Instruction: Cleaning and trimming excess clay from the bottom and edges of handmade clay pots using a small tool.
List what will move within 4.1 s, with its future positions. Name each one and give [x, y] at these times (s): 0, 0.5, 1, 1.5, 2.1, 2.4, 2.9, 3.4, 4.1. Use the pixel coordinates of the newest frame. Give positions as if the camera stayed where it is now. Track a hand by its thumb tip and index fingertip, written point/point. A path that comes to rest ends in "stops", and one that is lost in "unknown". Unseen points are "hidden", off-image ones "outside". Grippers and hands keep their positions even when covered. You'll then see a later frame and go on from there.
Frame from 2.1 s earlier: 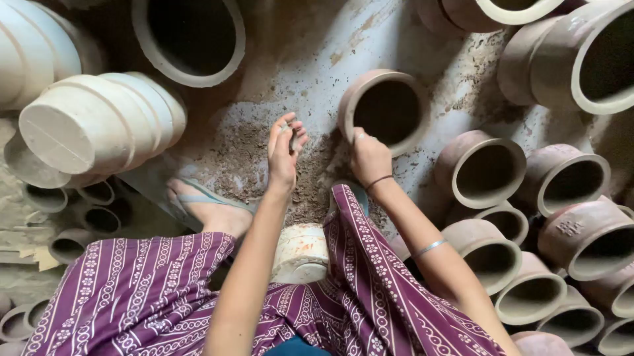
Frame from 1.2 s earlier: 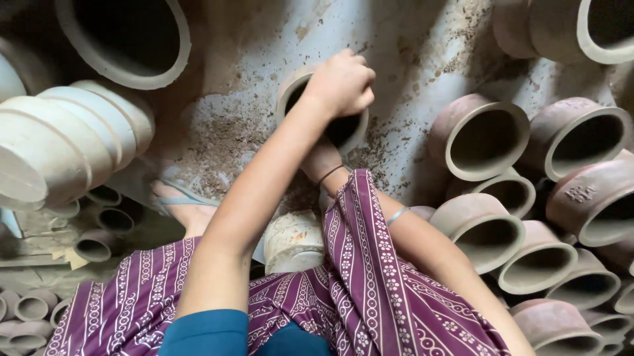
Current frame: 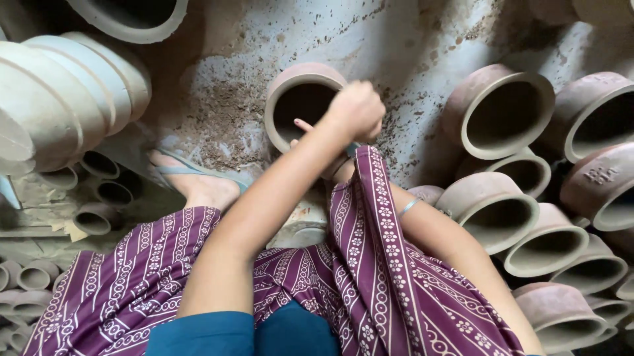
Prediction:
metal ring scraper: hidden [232, 87] [280, 92] [342, 114] [363, 117] [376, 65] [355, 124] [344, 55] hidden
pinkish clay pot: [307, 109] [323, 93] [346, 85] [364, 87] [357, 79] [349, 92] [353, 91] [343, 116] [353, 83]
left hand: [375, 118]/[364, 115] [218, 74]/[243, 62] [283, 99]/[262, 69] [358, 117]/[334, 87] [389, 128]/[373, 95] [391, 70]/[371, 43] [375, 130]/[366, 103] [349, 56]/[340, 45] [380, 112]/[391, 86]
right hand: [296, 147]/[301, 144] [302, 140]/[307, 138] [377, 79]/[385, 107] [413, 77]/[385, 72] [415, 74]/[373, 66] [398, 81]/[363, 89] [404, 83]/[377, 74] [377, 102]/[359, 100] [413, 71]/[378, 64]

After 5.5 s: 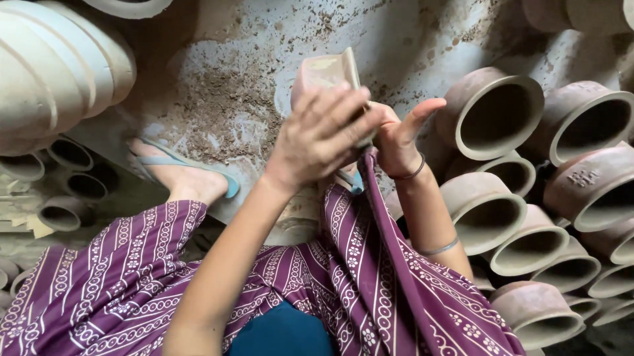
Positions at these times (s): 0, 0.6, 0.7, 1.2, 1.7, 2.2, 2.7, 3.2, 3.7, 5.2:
metal ring scraper: hidden [362, 134] [338, 82] [295, 18] [342, 146] [358, 86] [359, 85] [315, 36] [350, 148] [266, 99]
pinkish clay pot: [329, 94] [354, 85] [355, 96] [346, 102] [366, 94] [370, 96] [379, 99] [366, 112] [368, 103] [563, 145]
left hand: [359, 137]/[378, 107] [370, 138]/[381, 110] [350, 98]/[351, 52] [283, 28]/outside [360, 151]/[336, 108] [389, 106]/[353, 58] [383, 99]/[356, 48] [315, 52]/[330, 9] [372, 163]/[360, 119] [270, 108]/[270, 91]
right hand: [435, 104]/[341, 115] [451, 105]/[361, 99] [437, 118]/[363, 110] [361, 149]/[353, 134] [420, 93]/[384, 80] [407, 108]/[381, 93] [420, 121]/[393, 112] [396, 125]/[371, 136] [429, 89]/[386, 77] [519, 125]/[570, 109]

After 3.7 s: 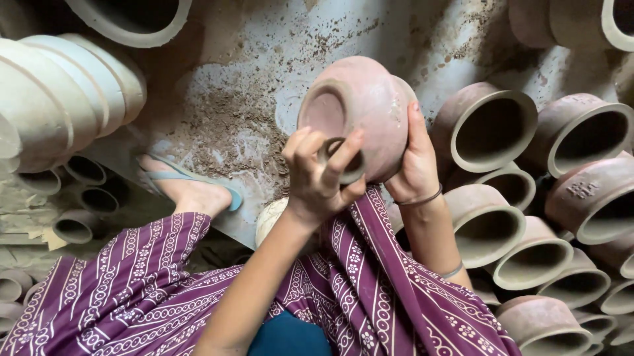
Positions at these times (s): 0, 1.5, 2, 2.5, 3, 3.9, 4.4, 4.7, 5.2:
metal ring scraper: [342, 160] [268, 117] [268, 120] [262, 115] [250, 132] [265, 122] [258, 122] [263, 123] [273, 137]
pinkish clay pot: [357, 119] [551, 150] [520, 134] stops
embossed clay pot: [592, 22] [592, 22] [620, 84] outside outside outside outside stops
pinkish clay pot: [530, 23] [530, 23] [530, 23] [530, 23] [530, 23] hidden hidden outside outside
left hand: [364, 175]/[350, 133] [272, 125]/[272, 109] [271, 126]/[272, 111] [266, 123]/[269, 108] [258, 136]/[259, 122] [271, 127]/[274, 113] [267, 128]/[268, 114] [269, 129]/[270, 114] [280, 144]/[278, 128]
right hand: [418, 104]/[378, 93] [516, 134]/[566, 117] unknown

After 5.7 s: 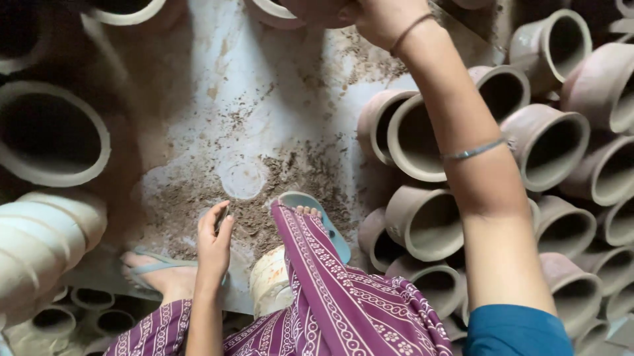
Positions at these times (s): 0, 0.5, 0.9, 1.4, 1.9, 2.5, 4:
metal ring scraper: [222, 216] [227, 212] [227, 214] [231, 212] [221, 209] [190, 153] [189, 189]
pale-rimmed clay pot: outside [461, 25] [432, 38] [415, 45] stops
round clay pot: [269, 14] [269, 14] [269, 14] [262, 0] [317, 34] [284, 62] [284, 62]
clay pot with rough seam: [52, 134] [52, 134] [52, 134] [52, 134] [52, 134] [93, 153] [230, 171]
left hand: [231, 219]/[227, 204] [237, 214]/[233, 199] [236, 216]/[231, 202] [240, 212]/[235, 197] [229, 207]/[218, 194] [204, 154]/[187, 155] [189, 191]/[179, 177]

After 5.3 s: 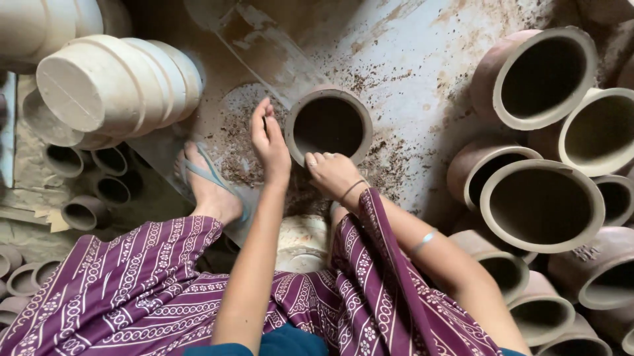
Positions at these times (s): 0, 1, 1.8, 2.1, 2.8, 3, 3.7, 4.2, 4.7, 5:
metal ring scraper: [266, 123] hidden hidden hidden hidden hidden hidden hidden [289, 117] [307, 126]
clay pot with rough seam: [328, 129] [345, 134] [322, 122] [318, 140] [325, 145] [322, 134] [313, 133] [313, 137] [332, 129] [347, 119]
left hand: [278, 116]/[278, 100] [332, 104]/[336, 97] [346, 91]/[350, 89] [355, 167]/[360, 162] [337, 116]/[345, 111] [365, 163]/[363, 159] [270, 137]/[263, 117] [365, 169]/[353, 162] [300, 128]/[305, 103] [312, 132]/[295, 100]
right hand: [314, 178]/[314, 159] [358, 169]/[353, 162] [336, 170]/[336, 160] [342, 172]/[342, 162] [311, 181]/[313, 177] [307, 181]/[303, 176] [309, 169]/[316, 166] [309, 171]/[322, 167] [317, 144]/[330, 149] [386, 107]/[363, 130]

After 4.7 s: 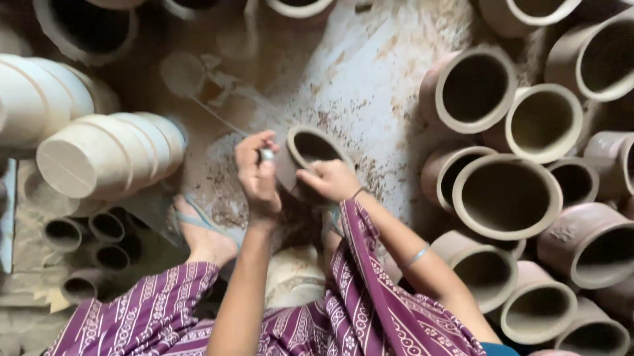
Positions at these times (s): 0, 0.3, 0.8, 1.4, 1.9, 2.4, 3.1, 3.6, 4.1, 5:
metal ring scraper: [266, 154] [285, 161] [342, 144] [335, 149] [300, 162] [267, 175] [301, 191] [302, 201] [310, 214] [319, 218]
clay pot with rough seam: [312, 161] [323, 151] [329, 148] [324, 145] [324, 149] [322, 153] [333, 173] [335, 181] [337, 180] [334, 185]
left hand: [277, 162]/[278, 140] [291, 165]/[271, 140] [354, 155]/[344, 123] [346, 162]/[339, 133] [309, 175]/[299, 145] [280, 181]/[270, 165] [313, 195]/[299, 162] [321, 220]/[291, 186] [327, 222]/[314, 190] [335, 219]/[322, 193]
right hand: [301, 177]/[315, 180] [355, 133]/[342, 158] [362, 132]/[333, 137] [357, 130]/[336, 148] [352, 131]/[347, 154] [342, 144]/[335, 158] [356, 179]/[347, 191] [348, 205]/[343, 188] [358, 196]/[351, 195] [396, 185]/[340, 194]

